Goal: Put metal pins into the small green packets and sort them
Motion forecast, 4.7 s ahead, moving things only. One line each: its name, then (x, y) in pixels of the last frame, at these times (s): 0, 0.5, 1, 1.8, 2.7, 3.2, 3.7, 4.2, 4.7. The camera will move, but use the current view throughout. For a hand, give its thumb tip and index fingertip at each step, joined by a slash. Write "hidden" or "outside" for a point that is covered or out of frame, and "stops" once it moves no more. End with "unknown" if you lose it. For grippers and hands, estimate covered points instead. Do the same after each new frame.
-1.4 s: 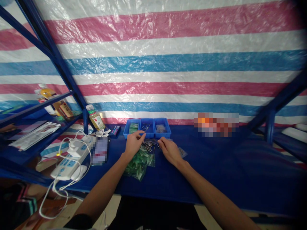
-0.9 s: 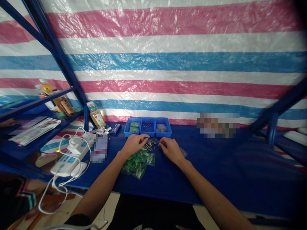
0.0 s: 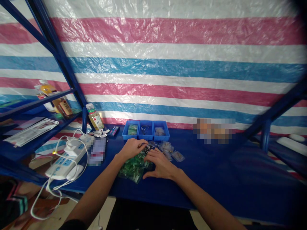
right hand: (143, 181)/(144, 165) (141, 176)/(142, 174) (147, 155)/(148, 158) (153, 148)/(153, 147) (154, 148)/(153, 148) (154, 148)/(152, 148) (155, 147)/(156, 143) (160, 147)/(156, 142) (156, 146)/(154, 146)

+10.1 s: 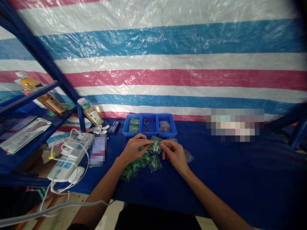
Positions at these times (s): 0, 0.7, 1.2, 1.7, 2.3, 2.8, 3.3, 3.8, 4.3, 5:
small green packet: (155, 145) (138, 126) (135, 121) stops
metal pin: hidden hidden hidden hidden hidden (150, 138) (155, 141) stops
left hand: (148, 145)/(154, 143) (135, 129)/(136, 128) (134, 119)/(135, 118) (144, 132)/(146, 131) (150, 144)/(151, 143) (148, 140)/(149, 139) (152, 144)/(152, 144) stops
right hand: (161, 144)/(160, 144) (160, 145)/(159, 148) (156, 152)/(155, 155) (155, 148)/(153, 147) (154, 147)/(153, 148) (152, 137)/(150, 139) (157, 143)/(154, 143) stops

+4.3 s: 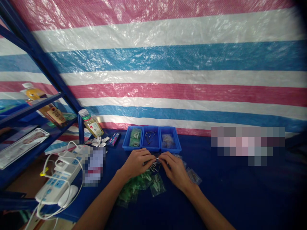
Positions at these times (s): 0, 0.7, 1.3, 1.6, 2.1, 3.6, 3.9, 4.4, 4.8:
left hand: (155, 161)/(155, 161) (154, 160)/(154, 160) (154, 160)/(154, 160) (153, 159)/(154, 159) (151, 155)/(152, 156) (154, 163)/(155, 162) stops
right hand: (161, 160)/(157, 161) (161, 160)/(159, 160) (163, 159)/(160, 161) (163, 159)/(160, 158) (166, 156)/(161, 156) (160, 162)/(157, 163) stops

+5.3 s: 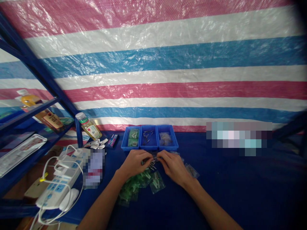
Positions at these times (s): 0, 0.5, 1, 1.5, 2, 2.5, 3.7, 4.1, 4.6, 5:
metal pin: (155, 157) (155, 156) (155, 157) (155, 157) (157, 156) (147, 143) hidden hidden hidden hidden
left hand: (152, 160)/(152, 160) (151, 159)/(151, 160) (151, 160)/(152, 160) (153, 161)/(154, 161) (152, 158)/(153, 159) (146, 146)/(148, 143) (151, 159)/(152, 159) stops
right hand: (160, 158)/(157, 160) (160, 158)/(157, 158) (160, 157)/(157, 159) (158, 159)/(156, 160) (161, 154)/(162, 162) (157, 164)/(159, 169) (158, 158)/(155, 158) (159, 161)/(155, 159) (159, 159)/(156, 158) (159, 158)/(155, 160)

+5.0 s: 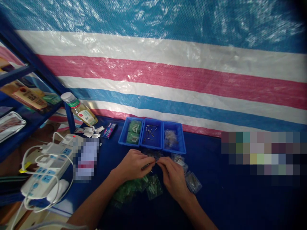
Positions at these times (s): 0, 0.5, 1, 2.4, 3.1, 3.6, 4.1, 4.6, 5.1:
metal pin: (156, 162) (155, 162) (155, 162) (158, 162) (158, 161) (149, 141) hidden hidden hidden
left hand: (153, 165)/(153, 164) (152, 164)/(153, 164) (152, 163)/(152, 162) (153, 164)/(154, 162) (152, 163)/(154, 162) (148, 147)/(147, 141) (150, 158)/(151, 156) (153, 163)/(152, 160) (154, 163)/(154, 162)
right hand: (161, 164)/(156, 165) (158, 165)/(154, 164) (159, 165)/(155, 164) (160, 164)/(158, 162) (163, 162)/(160, 165) (152, 172)/(154, 173) (156, 168)/(157, 172) (159, 165)/(157, 166) (160, 165)/(156, 164)

